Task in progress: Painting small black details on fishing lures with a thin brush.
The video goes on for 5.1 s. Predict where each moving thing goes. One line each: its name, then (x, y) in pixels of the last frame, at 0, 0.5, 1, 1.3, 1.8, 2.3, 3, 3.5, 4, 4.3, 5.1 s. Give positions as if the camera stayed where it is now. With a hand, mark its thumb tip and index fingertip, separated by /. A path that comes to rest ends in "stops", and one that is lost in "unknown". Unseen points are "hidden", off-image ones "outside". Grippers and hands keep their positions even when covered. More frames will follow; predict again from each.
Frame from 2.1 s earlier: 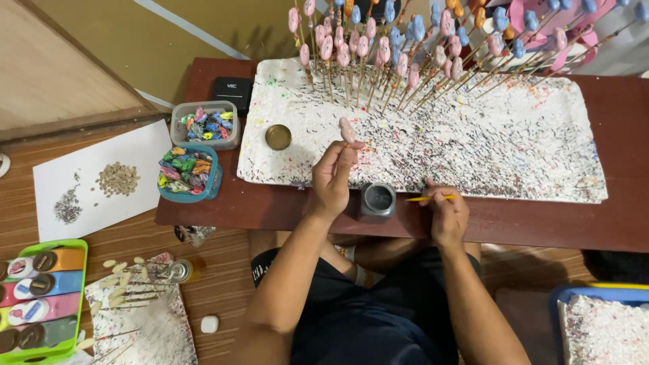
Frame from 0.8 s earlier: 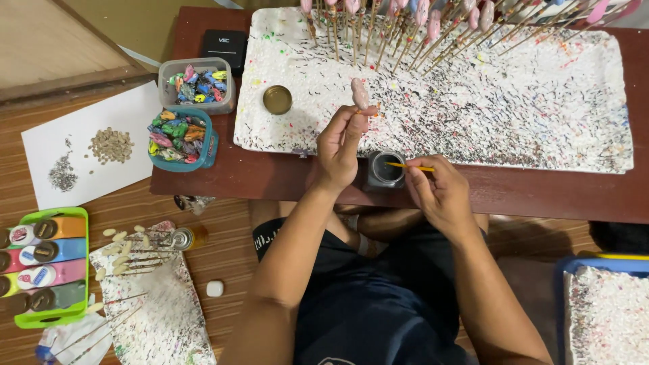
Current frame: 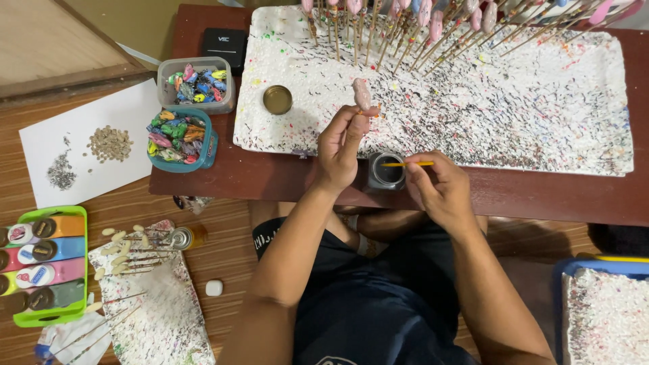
thin yellow paintbrush: (408, 164) (469, 158) (457, 158) (450, 160) (444, 166) (449, 161) (450, 162) (452, 157) (448, 174) (448, 175) (422, 166)
pale pink lure on a stick: (362, 94) (381, 120) (394, 150) (396, 157) (395, 157) (396, 157) (396, 160) (397, 161) (396, 162) (395, 160) (343, 83)
left hand: (360, 121)/(373, 113) (372, 136)/(384, 138) (383, 158)/(395, 160) (386, 165)/(398, 165) (384, 165)/(399, 160) (385, 165)/(399, 166) (386, 167)/(400, 164) (386, 168)/(402, 162) (386, 168)/(398, 163) (386, 166)/(399, 163) (352, 115)/(361, 102)
right hand: (410, 168)/(407, 163) (466, 155)/(476, 150) (440, 158)/(430, 152) (433, 155)/(424, 155) (426, 162)/(419, 163) (432, 158)/(425, 160) (431, 157)/(426, 157) (434, 153)/(429, 148) (430, 168)/(425, 168) (430, 169)/(424, 169) (422, 165)/(419, 161)

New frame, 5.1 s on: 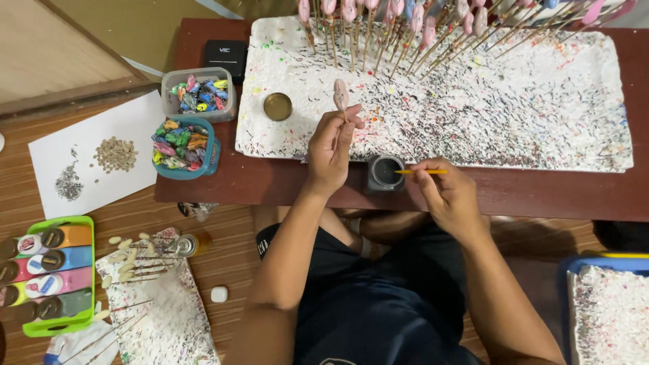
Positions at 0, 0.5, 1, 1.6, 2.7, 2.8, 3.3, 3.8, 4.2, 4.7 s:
thin yellow paintbrush: (420, 172) (408, 173) (454, 165) (471, 169) (457, 176) (459, 176) (453, 179) (454, 167) (408, 173) (472, 182)
pale pink lure on a stick: (341, 94) (322, 93) (367, 68) (411, 139) (411, 150) (411, 151) (410, 150) (361, 118) (339, 110) (372, 144)
left hand: (350, 125)/(359, 112) (341, 124)/(354, 119) (356, 143)/(368, 125) (419, 180)/(431, 174) (422, 189)/(436, 177) (423, 189)/(438, 176) (423, 191)/(436, 173) (366, 163)/(381, 158) (337, 151)/(356, 141) (396, 177)/(407, 165)
right hand: (420, 172)/(417, 168) (407, 177)/(404, 170) (452, 162)/(445, 158) (467, 168)/(467, 159) (451, 169)/(449, 164) (453, 169)/(448, 164) (446, 175)/(445, 170) (461, 167)/(451, 161) (408, 175)/(407, 168) (477, 181)/(471, 169)

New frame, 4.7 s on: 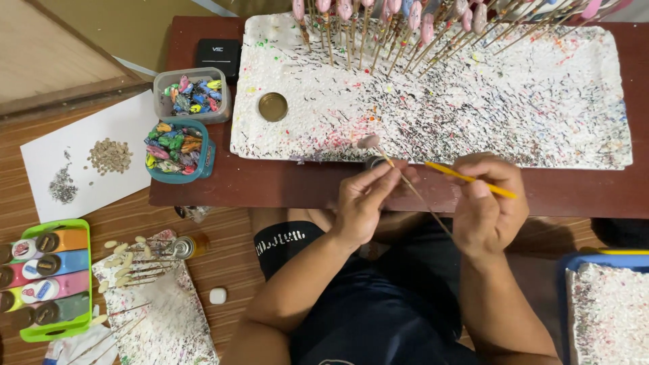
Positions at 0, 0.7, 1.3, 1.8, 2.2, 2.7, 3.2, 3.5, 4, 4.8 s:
thin yellow paintbrush: (469, 179) (439, 181) (435, 188) (472, 178) (459, 149) (499, 62) hidden hidden hidden (503, 120)
pale pink lure on a stick: (368, 142) (396, 157) (397, 156) (402, 138) (458, 100) outside outside outside outside outside
left hand: (393, 175)/(404, 163) (420, 190)/(427, 174) (420, 190)/(429, 178) (420, 173)/(426, 156) (434, 142)/(439, 125) (375, 103)/(375, 96) (372, 98)/(373, 94) (373, 97)/(375, 92) (373, 100)/(374, 96) (374, 100)/(375, 98)
right hand: (475, 178)/(468, 167) (426, 176)/(430, 170) (423, 179)/(425, 174) (453, 180)/(449, 174) (447, 169)/(453, 159) (481, 62)/(487, 57) (466, 45)/(471, 40) (463, 46)/(469, 40) (461, 50)/(466, 46) (486, 116)/(494, 108)

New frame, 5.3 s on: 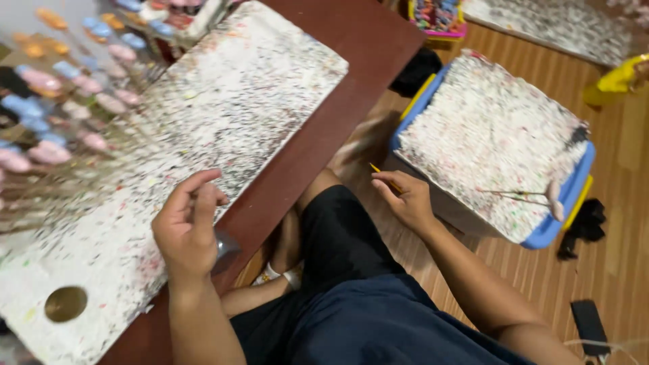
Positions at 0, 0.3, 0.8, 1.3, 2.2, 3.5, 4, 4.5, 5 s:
thin yellow paintbrush: (376, 170) (459, 213) (526, 198) (539, 188) (270, 147) (199, 184) (220, 242) (209, 251) (218, 226)
pale pink lure on a stick with a yellow band: (553, 190) (553, 190) (551, 192) (535, 152) (100, 222) outside outside (11, 340) (1, 350)
pale pink lure on a stick: (557, 210) (557, 210) (562, 208) (582, 195) (257, 154) (151, 188) (113, 233) stops
left hand: (208, 187)/(215, 173) (389, 158)/(391, 149) (502, 199)/(505, 186) (503, 180)/(507, 173) (199, 247)/(215, 229) (96, 319)/(105, 292) (101, 314)/(108, 286) (111, 313)/(112, 287) (102, 318)/(110, 293)
right hand: (378, 183)/(379, 175) (453, 210)/(450, 212) (511, 205)/(512, 199) (529, 196)/(525, 192) (268, 165)/(272, 158) (182, 192)/(193, 186) (216, 248)/(208, 248) (209, 253)/(206, 250) (225, 225)/(221, 219)

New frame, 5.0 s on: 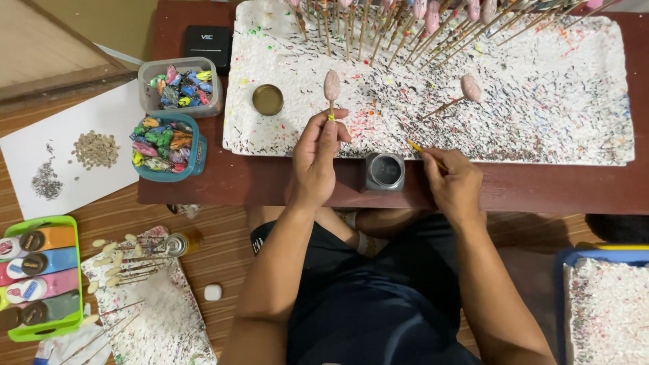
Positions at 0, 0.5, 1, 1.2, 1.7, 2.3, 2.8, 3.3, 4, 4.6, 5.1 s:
thin yellow paintbrush: (420, 151) (445, 161) (416, 168) (410, 168) (426, 165) (445, 174) (439, 182) (442, 179) (443, 181) (444, 172) (441, 192)
pale pink lure on a stick with a yellow band: (332, 85) (331, 87) (336, 91) (337, 92) (346, 103) (379, 161) (383, 168) stops
left hand: (332, 127)/(346, 116) (331, 127)/(345, 117) (334, 131)/(348, 119) (331, 129)/(350, 119) (340, 135)/(354, 124) (367, 169)/(380, 167) (370, 179)/(385, 174) (370, 180)/(382, 178) stops
right hand: (426, 156)/(428, 149) (441, 157)/(447, 148) (419, 169)/(414, 164) (411, 170)/(408, 164) (435, 163)/(426, 160) (435, 172)/(427, 167) (415, 177)/(414, 173) (415, 176)/(412, 173) (418, 177)/(415, 176) (423, 166)/(419, 161) (419, 184)/(414, 184)

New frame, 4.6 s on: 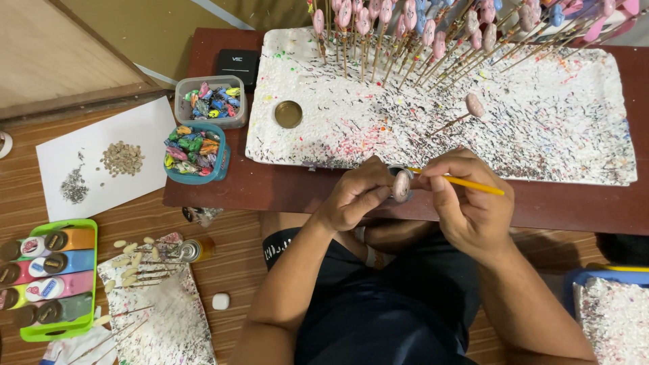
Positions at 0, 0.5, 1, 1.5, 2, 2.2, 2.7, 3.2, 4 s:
thin yellow paintbrush: (456, 181) (453, 200) (449, 210) (435, 180) (429, 178) (424, 179) (415, 179) (475, 186) (455, 187)
pale pink lure on a stick with a yellow band: (402, 186) (399, 182) (396, 173) (352, 111) (352, 109) (354, 110) (363, 116) (393, 157) (406, 166)
left hand: (388, 194)/(398, 192) (387, 191)/(395, 191) (384, 185)/(391, 187) (351, 147)/(363, 130) (350, 148)/(364, 130) (349, 149)/(364, 132) (356, 154)/(369, 136) (409, 187)/(421, 179) (417, 198)/(432, 186)
right hand: (436, 175)/(432, 171) (432, 193)/(428, 192) (426, 206)/(419, 209) (435, 181)/(428, 178) (426, 178)/(422, 175) (423, 178)/(422, 175) (414, 182)/(412, 174) (490, 189)/(477, 173) (438, 182)/(439, 176)

